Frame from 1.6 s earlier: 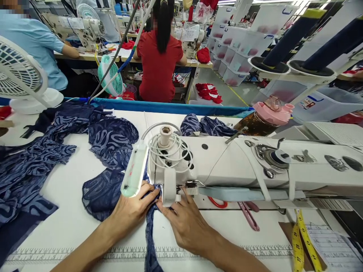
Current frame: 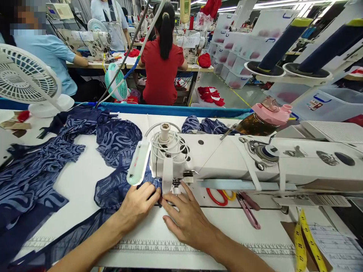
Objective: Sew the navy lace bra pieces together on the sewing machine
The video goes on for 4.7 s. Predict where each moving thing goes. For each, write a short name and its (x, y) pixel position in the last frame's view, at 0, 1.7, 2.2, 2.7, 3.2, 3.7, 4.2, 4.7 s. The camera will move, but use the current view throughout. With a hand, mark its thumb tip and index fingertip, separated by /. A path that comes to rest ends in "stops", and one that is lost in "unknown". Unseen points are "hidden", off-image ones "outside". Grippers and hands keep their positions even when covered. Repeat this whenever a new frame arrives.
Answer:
navy lace bra piece: (118, 190) (117, 182) (115, 191) (121, 201) (110, 190) (114, 190) (115, 189) (116, 186)
left hand: (154, 192)/(161, 190) (144, 186)/(150, 185) (153, 191)/(151, 188) (155, 189)/(153, 194) (142, 184)/(143, 177) (152, 184)/(155, 185) (152, 186)/(161, 187) (148, 187)/(160, 185)
right hand: (165, 215)/(160, 202) (169, 192)/(168, 194) (165, 184)/(163, 185) (165, 184)/(162, 186) (165, 184)/(165, 187) (171, 189)/(172, 193) (164, 201)/(159, 191) (168, 201)/(161, 191)

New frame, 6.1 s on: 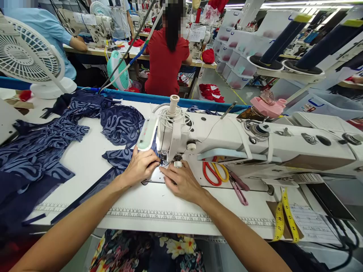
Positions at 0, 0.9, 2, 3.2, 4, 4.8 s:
left hand: (157, 161)/(158, 163) (158, 162)/(159, 163) (159, 162)/(160, 163) (150, 167)/(160, 166) (149, 163)/(158, 164) (152, 159)/(163, 154)
right hand: (167, 175)/(160, 168) (170, 172)/(161, 167) (171, 172)/(162, 166) (172, 171)/(164, 167) (180, 168)/(174, 167) (181, 164)/(174, 162)

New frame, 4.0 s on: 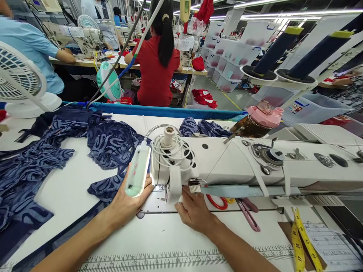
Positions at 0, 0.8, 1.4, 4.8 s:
navy lace bra piece: (111, 189) (108, 192) (108, 209) hidden
left hand: (143, 191)/(154, 191) (147, 187)/(159, 181) (94, 199)/(107, 192) unknown
right hand: (180, 197)/(173, 196) (180, 188)/(172, 185) (157, 217)/(151, 218) unknown

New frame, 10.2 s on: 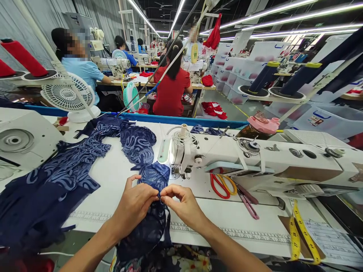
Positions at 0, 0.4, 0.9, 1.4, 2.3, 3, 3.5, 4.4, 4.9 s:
navy lace bra piece: (152, 206) (152, 208) (151, 204) (152, 203) (103, 156) (135, 178) (135, 178) (145, 159) (143, 160)
left hand: (154, 193)/(157, 195) (154, 193)/(158, 197) (153, 187)/(152, 190) (153, 186)/(153, 190) (101, 158)/(103, 149) (161, 196)/(164, 198) (161, 195)/(164, 197) (169, 177)/(168, 180) (162, 180)/(172, 178)
right hand: (163, 197)/(160, 198) (165, 200)/(161, 201) (171, 198)/(161, 199) (166, 193)/(168, 197) (123, 150)/(120, 151) (177, 186)/(168, 184) (174, 178)/(171, 177) (189, 185)/(188, 191) (185, 182)/(185, 189)

